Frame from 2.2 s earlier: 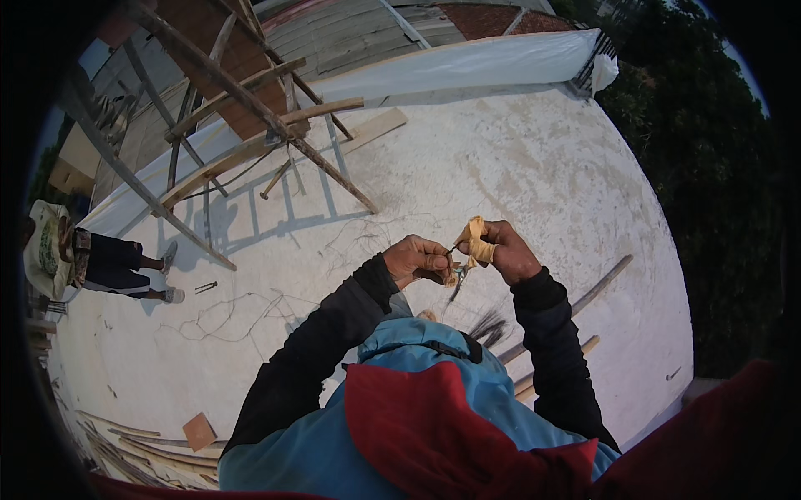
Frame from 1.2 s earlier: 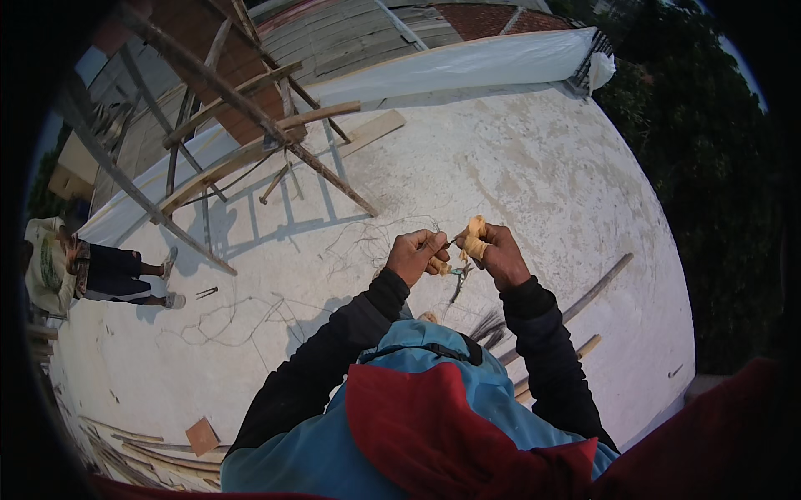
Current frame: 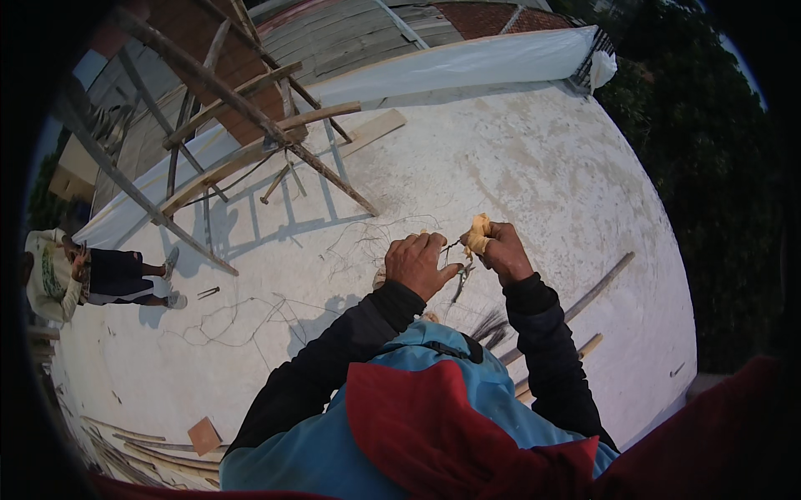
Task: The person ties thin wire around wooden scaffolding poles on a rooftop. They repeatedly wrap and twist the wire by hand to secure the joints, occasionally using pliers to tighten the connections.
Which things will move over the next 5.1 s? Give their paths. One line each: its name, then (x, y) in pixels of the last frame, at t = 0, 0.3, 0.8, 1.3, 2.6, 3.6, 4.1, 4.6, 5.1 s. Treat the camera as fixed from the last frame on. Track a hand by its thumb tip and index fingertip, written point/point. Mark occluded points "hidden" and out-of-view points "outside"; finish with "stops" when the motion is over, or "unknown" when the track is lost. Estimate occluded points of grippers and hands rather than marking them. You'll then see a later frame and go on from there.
long twisted tie wire: (452, 245) (451, 245) (454, 268) (444, 285) hidden (379, 248) (351, 170) (226, 167) (193, 222)
short thin wire strand: hidden hidden hidden hidden (459, 320) (432, 249) (389, 148) (298, 151) (321, 81)
left hand: (452, 264)/(439, 246) (441, 259)/(435, 252) (443, 279)/(446, 285) (446, 289)/(434, 295) (364, 317)/(362, 323) (393, 252)/(392, 250) (362, 172)/(358, 166) (229, 165)/(239, 180) (196, 207)/(208, 212)
right hand: (464, 240)/(465, 244) (461, 240)/(461, 241) (467, 264)/(464, 262) (462, 309)/(460, 303) (451, 328)/(450, 328) (535, 288)/(535, 287) (433, 144)/(432, 135) (320, 163)/(318, 157) (317, 124)/(313, 122)

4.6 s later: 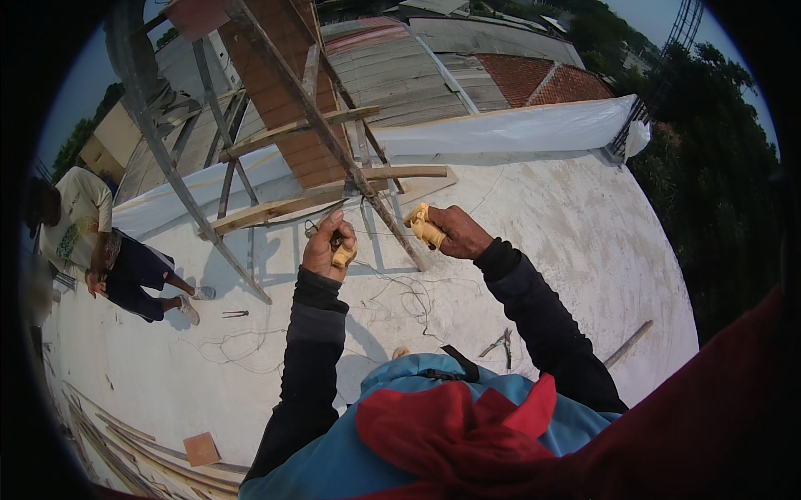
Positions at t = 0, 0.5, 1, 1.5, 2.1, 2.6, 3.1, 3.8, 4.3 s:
long twisted tie wire: (330, 215) (267, 257) (264, 237) (272, 218) (264, 230) (288, 253) (339, 252) (327, 309) (319, 350)
short thin wire strand: (403, 215) (443, 152) hidden hidden hidden hidden hidden hidden hidden
left hand: (335, 214)/(343, 232) (273, 242)/(284, 250) (266, 229)/(279, 222) (281, 196)/(285, 183) (286, 225)/(289, 223) (306, 257)/(306, 251) (349, 261)/(345, 258) (328, 380)/(323, 380) (329, 345)/(333, 341)
right hand: (425, 232)/(422, 225) (433, 195)/(429, 192) (439, 188)/(433, 192) (425, 208)/(422, 215) (437, 214)/(427, 220) (460, 211)/(455, 215) (439, 227)/(436, 234) (333, 377)/(332, 377) (336, 327)/(330, 330)

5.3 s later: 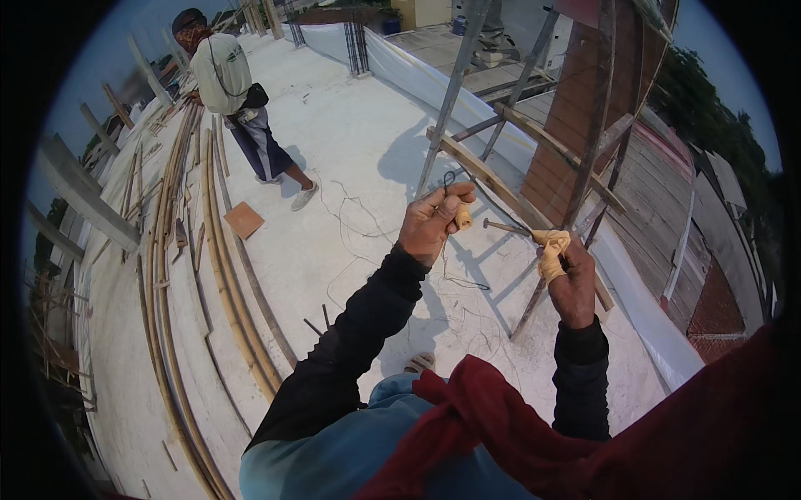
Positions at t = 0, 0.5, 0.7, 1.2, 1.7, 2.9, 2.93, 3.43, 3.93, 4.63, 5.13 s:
long twisted tie wire: (448, 187) (503, 228) (510, 264) (538, 268) (538, 250) (544, 240) (545, 240) (531, 265) (528, 239) (534, 276) (532, 294)
short thin wire strand: (513, 230) (521, 231) (521, 254) (543, 250) (563, 236) (572, 262) (571, 263) (568, 272) (558, 258) hidden hidden
left hand: (455, 200)/(470, 191) (503, 240)/(510, 229) (513, 268)/(519, 263) (539, 271)/(532, 279) (541, 254)/(536, 265) (544, 216)/(542, 231) (543, 214)/(541, 229) (538, 271)/(525, 279) (522, 230)/(525, 241) (538, 276)/(533, 283) (527, 299)/(529, 292)
right hand: (541, 249)/(540, 244) (531, 247)/(537, 241) (522, 247)/(527, 238) (544, 224)/(542, 219) (584, 195)/(578, 193) (605, 273)/(602, 268) (601, 275)/(598, 270) (615, 272)/(612, 270) (591, 280)/(589, 275) (534, 302)/(545, 286) (535, 319)/(544, 318)

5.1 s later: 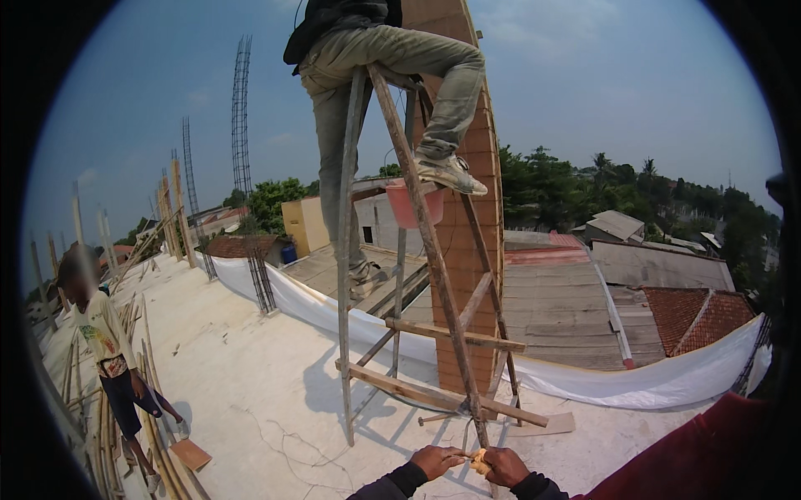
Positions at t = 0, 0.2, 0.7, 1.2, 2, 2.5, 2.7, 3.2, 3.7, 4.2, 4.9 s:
long twisted tie wire: (464, 455) (467, 468) (467, 472) hidden hidden (491, 464) (492, 462) (485, 432) (482, 418) (476, 426) (499, 410)
hatchet with wooden handle: (502, 409) (502, 409) (502, 409) (502, 409) (502, 409) (502, 409) (502, 409) (502, 409) (502, 409) (497, 412) (510, 371)
left hand: (462, 460)/(464, 455) (461, 470)/(461, 466) (450, 467)/(451, 468) (473, 464)/(472, 463) (485, 453)/(481, 452) (487, 466)/(486, 463) (485, 461)/(484, 459) (477, 431)/(477, 428) (474, 415)/(474, 412) (477, 428)/(473, 428) (498, 409)/(496, 410)
right hand: (476, 470)/(484, 465) (483, 478)/(485, 472) (489, 484)/(483, 482) (502, 475)/(497, 475) (508, 462)/(500, 464) (533, 470)/(526, 472) (531, 468)/(524, 467) (501, 440)/(497, 439) (500, 429)/(501, 429) (503, 418)/(505, 405) (511, 386)/(519, 381)

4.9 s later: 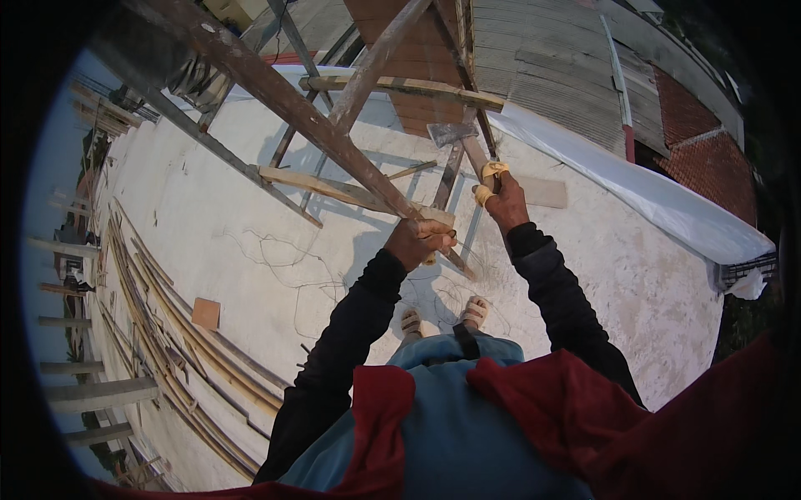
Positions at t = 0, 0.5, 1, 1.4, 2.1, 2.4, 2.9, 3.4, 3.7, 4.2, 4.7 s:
long twisted tie wire: (451, 236) (457, 217) (449, 222) (448, 221) (446, 225) (445, 227) (446, 226) (435, 279) (407, 280) (392, 248) (411, 262)
hatchet with wooden handle: (476, 156) (515, 233) (476, 234) (471, 223) (467, 227) (466, 223) (471, 226) (461, 183) (433, 210) (441, 221) (441, 221)
left hand: (447, 239)/(447, 232) (455, 220)/(449, 218) (448, 226)/(444, 225) (446, 226)/(441, 223) (447, 227)/(440, 227) (444, 234)/(436, 231) (447, 233)/(439, 235) (429, 288)/(429, 281) (403, 294)/(406, 282) (381, 268)/(384, 256) (389, 282)/(396, 268)
right hand: (474, 187)/(489, 174) (501, 249)/(511, 239) (479, 258)/(486, 245) (473, 251)/(478, 236) (478, 257)/(481, 238) (477, 255)/(481, 237) (477, 257)/(481, 239) (465, 203)/(474, 192) (448, 221)/(443, 203) (414, 254)/(414, 246) (445, 253)/(441, 243)

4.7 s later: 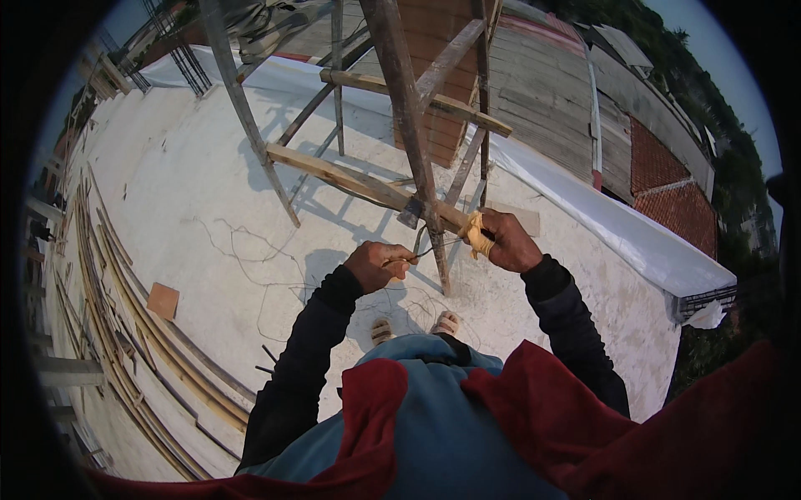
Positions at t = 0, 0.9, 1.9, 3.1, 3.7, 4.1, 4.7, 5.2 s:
long twisted tie wire: (433, 249) (442, 239) (398, 255) (387, 288) (237, 250) (123, 229) (138, 209) (264, 246)
left hand: (408, 266)/(413, 255) (421, 258)/(423, 255) (363, 258)/(368, 257) (353, 300)/(359, 276) (252, 257)/(280, 241) (97, 245)/(123, 255) (50, 224)/(56, 227) (222, 267)/(217, 253)
right hand: (469, 243)/(466, 233) (473, 238)/(467, 225) (448, 265)/(447, 255) (478, 306)/(481, 297) (317, 342)/(317, 306) (345, 227)/(368, 199) (322, 332)/(318, 331) (298, 267)/(306, 263)

